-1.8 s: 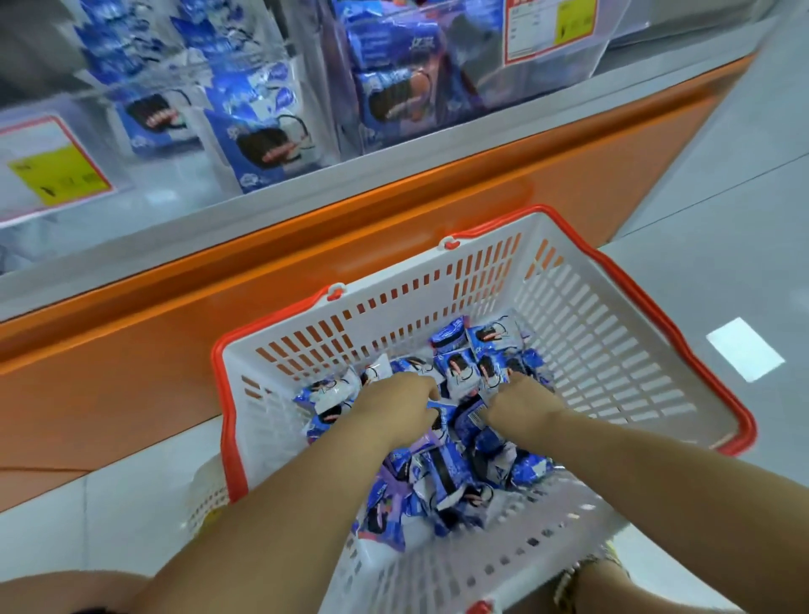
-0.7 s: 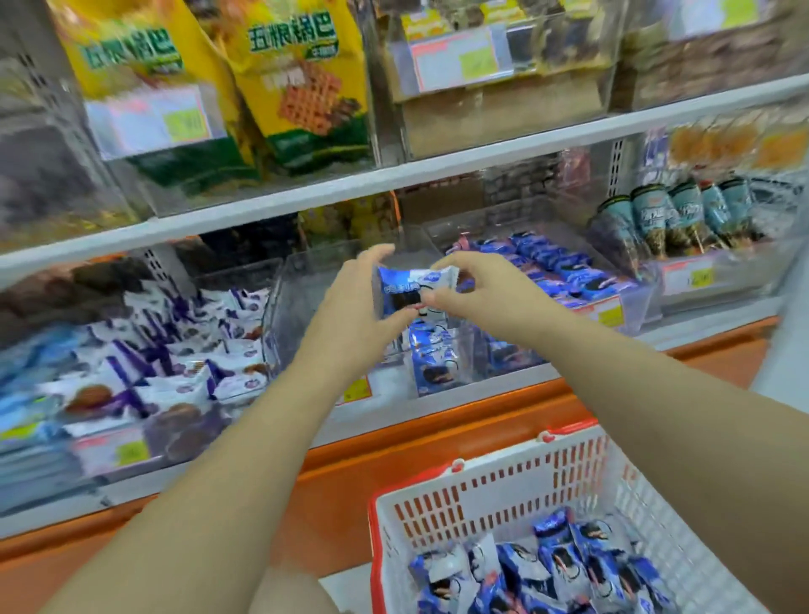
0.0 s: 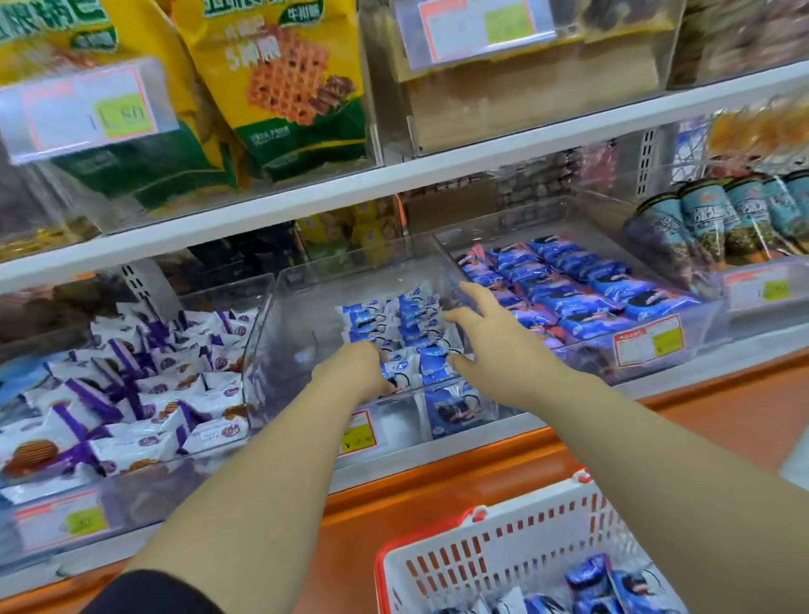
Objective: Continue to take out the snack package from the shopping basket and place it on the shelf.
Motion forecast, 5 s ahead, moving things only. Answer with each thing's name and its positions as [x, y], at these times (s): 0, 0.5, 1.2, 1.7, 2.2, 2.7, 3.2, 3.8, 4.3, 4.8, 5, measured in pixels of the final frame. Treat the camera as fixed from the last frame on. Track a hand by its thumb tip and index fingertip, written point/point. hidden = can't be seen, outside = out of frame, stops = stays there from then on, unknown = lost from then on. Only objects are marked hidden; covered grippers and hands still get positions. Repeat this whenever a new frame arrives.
blue and white cookie packet: [398, 371] [401, 375] [390, 394] [390, 394] [390, 394] [390, 394] hidden hidden hidden hidden hidden
blue and white cookie packet: hidden hidden hidden hidden hidden [597, 492] [437, 336] [397, 379] [398, 381] [395, 404] [395, 404]
left hand: [393, 389]/[381, 361] [393, 382]/[380, 363] [549, 559]/[546, 543] outside outside [599, 471]/[588, 432] [433, 351]/[441, 321] [380, 396]/[388, 375] [392, 388]/[395, 359] [537, 510]/[537, 493] outside/[553, 598]
right hand: [448, 355]/[445, 312] [449, 354]/[441, 319] [630, 587]/[602, 562] outside outside [598, 496]/[597, 468] [462, 349]/[463, 331] [465, 368]/[466, 318] [466, 371]/[467, 317] [613, 558]/[593, 535] outside

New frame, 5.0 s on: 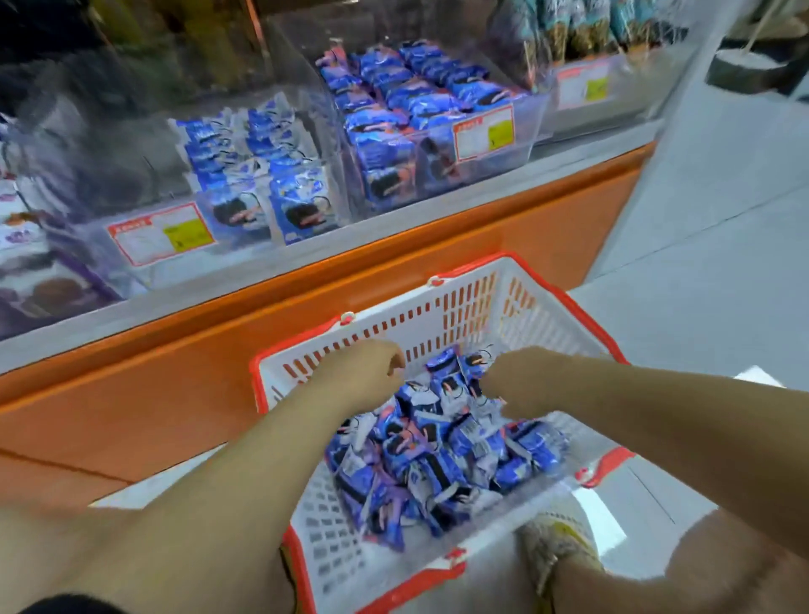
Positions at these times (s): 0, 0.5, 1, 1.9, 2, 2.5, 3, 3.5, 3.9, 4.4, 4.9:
blue and white cookie packet: hidden hidden hidden [348, 170] [334, 175] [338, 214] [223, 127] [253, 217] [256, 224] [251, 225] [245, 226]
left hand: [401, 375]/[403, 366] [424, 474]/[428, 468] [407, 452]/[429, 427] [324, 171]/[336, 201] [327, 189]/[342, 203] [316, 207]/[296, 133] [206, 136]/[197, 106] [232, 216]/[235, 200] [233, 203]/[240, 215] [264, 151]/[275, 157] [404, 402]/[406, 402]
right hand: [502, 405]/[497, 396] [461, 490]/[473, 469] [465, 429]/[478, 427] [370, 113]/[384, 158] [335, 113]/[351, 163] [336, 218]/[322, 166] [306, 162]/[294, 98] [319, 187]/[302, 127] [314, 190]/[297, 131] [329, 182]/[308, 151] [476, 380]/[468, 373]

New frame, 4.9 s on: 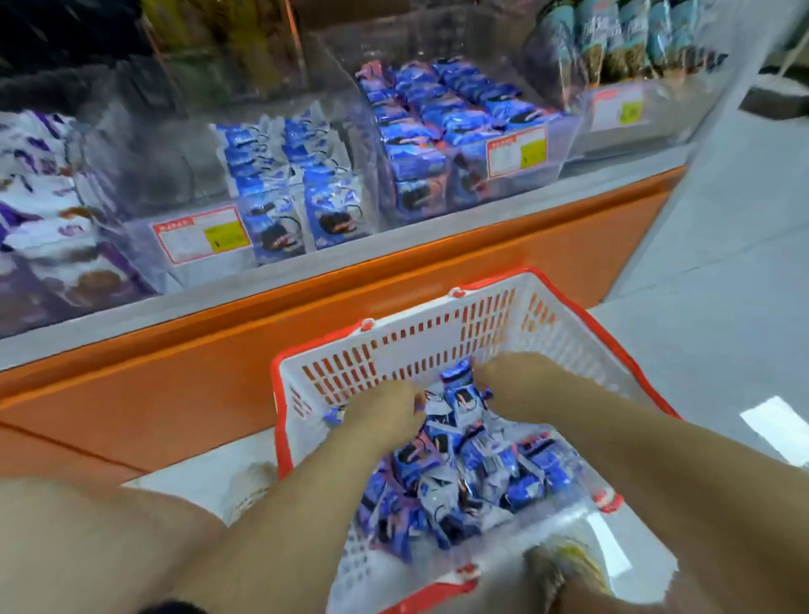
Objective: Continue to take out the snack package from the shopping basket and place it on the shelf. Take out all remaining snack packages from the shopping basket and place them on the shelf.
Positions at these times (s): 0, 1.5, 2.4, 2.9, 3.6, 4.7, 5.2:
blue and white cookie packet: hidden hidden [322, 166] [274, 188] [290, 198] [268, 195] [255, 198]
left hand: [420, 412]/[421, 412] [441, 438]/[445, 429] [314, 167]/[311, 145] [256, 177]/[268, 174] [287, 187]/[283, 213] [248, 195]/[247, 208] [242, 206]/[244, 229]
right hand: [493, 395]/[485, 387] [496, 418]/[502, 425] [373, 130]/[374, 141] [338, 124]/[331, 117] [338, 133]/[332, 125] [299, 181]/[271, 167] [263, 207]/[289, 226]

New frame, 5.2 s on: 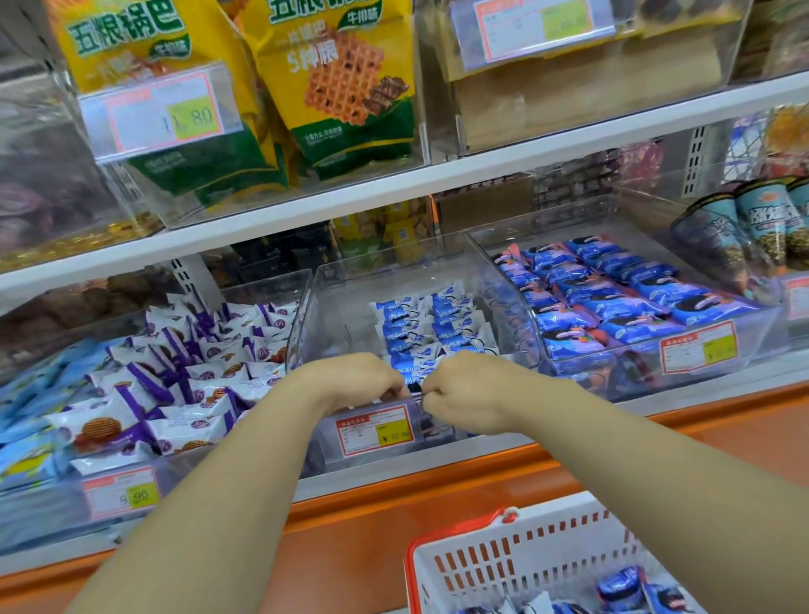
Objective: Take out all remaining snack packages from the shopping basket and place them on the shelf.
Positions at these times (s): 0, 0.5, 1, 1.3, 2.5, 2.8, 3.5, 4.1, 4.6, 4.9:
blue and white cookie packet: [412, 380] [412, 383] [406, 380] [411, 382] [426, 412] stops
blue and white cookie packet: hidden hidden hidden hidden hidden hidden outside [461, 386] [377, 289] [371, 301]
left hand: [401, 389]/[404, 414] [395, 388]/[400, 403] [396, 391]/[404, 371] [398, 395]/[426, 394] outside outside outside [464, 393]/[444, 382] [371, 299]/[369, 275] [342, 301]/[349, 298]
right hand: [425, 398]/[447, 418] [429, 402]/[445, 416] [423, 405]/[446, 416] [420, 409]/[429, 419] outside outside outside/[605, 610] [487, 373]/[502, 374] [450, 289]/[443, 281] [458, 295]/[446, 281]

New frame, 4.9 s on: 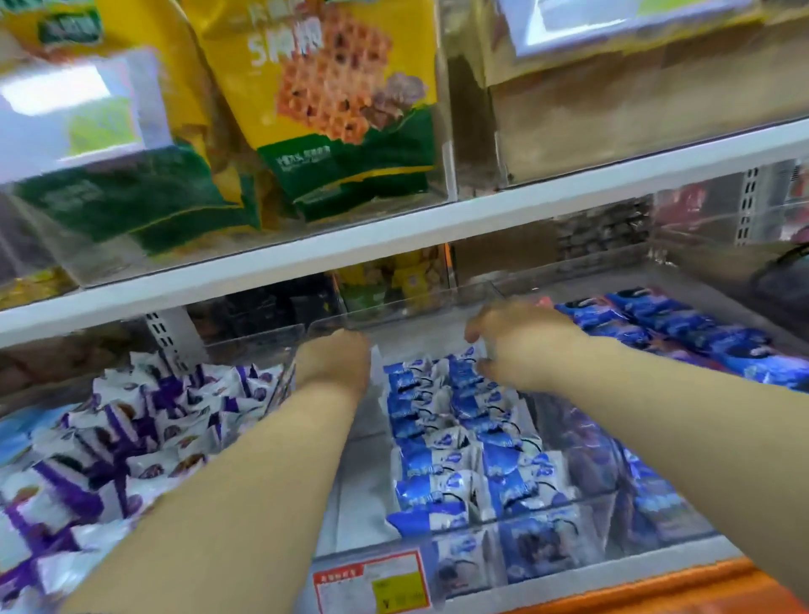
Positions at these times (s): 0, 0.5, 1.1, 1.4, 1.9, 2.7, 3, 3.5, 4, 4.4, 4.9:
blue and white cookie packet: [374, 367] hidden hidden hidden [361, 397] [361, 397] [361, 397] [361, 397] [361, 397] [361, 397] hidden
blue and white cookie packet: hidden hidden hidden hidden hidden outside outside outside [455, 463] [357, 351] [373, 383]
left hand: [339, 365]/[348, 360] [354, 377]/[361, 367] [360, 403]/[370, 389] [365, 423]/[396, 392] outside outside outside outside [425, 525]/[414, 467] [287, 469]/[300, 435] [276, 458]/[299, 437]
right hand: [484, 363]/[468, 343] [489, 390]/[481, 368] [478, 375]/[469, 356] [486, 411]/[468, 397] outside outside outside outside [445, 500]/[447, 480] [358, 378]/[365, 355] [385, 389]/[374, 371]

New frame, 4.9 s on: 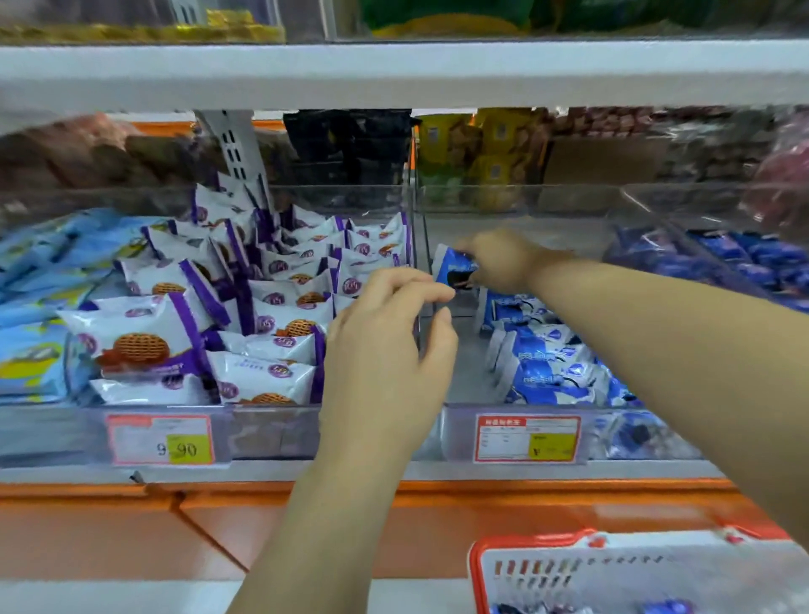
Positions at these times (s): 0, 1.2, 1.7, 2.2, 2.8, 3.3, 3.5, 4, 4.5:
blue and white cookie packet: hidden hidden outside outside [758, 599] [638, 403] [570, 356] [483, 255] [454, 285]
left hand: [445, 310]/[456, 296] [619, 469]/[637, 454] outside outside [715, 566]/[678, 477] [615, 411]/[575, 369] [562, 365]/[553, 336] [445, 313]/[449, 271] [441, 314]/[456, 286]
right hand: [473, 276]/[459, 256] [663, 568]/[631, 549] outside outside outside [703, 446]/[742, 428] [621, 378]/[618, 273] [488, 265]/[493, 232] [460, 290]/[449, 273]

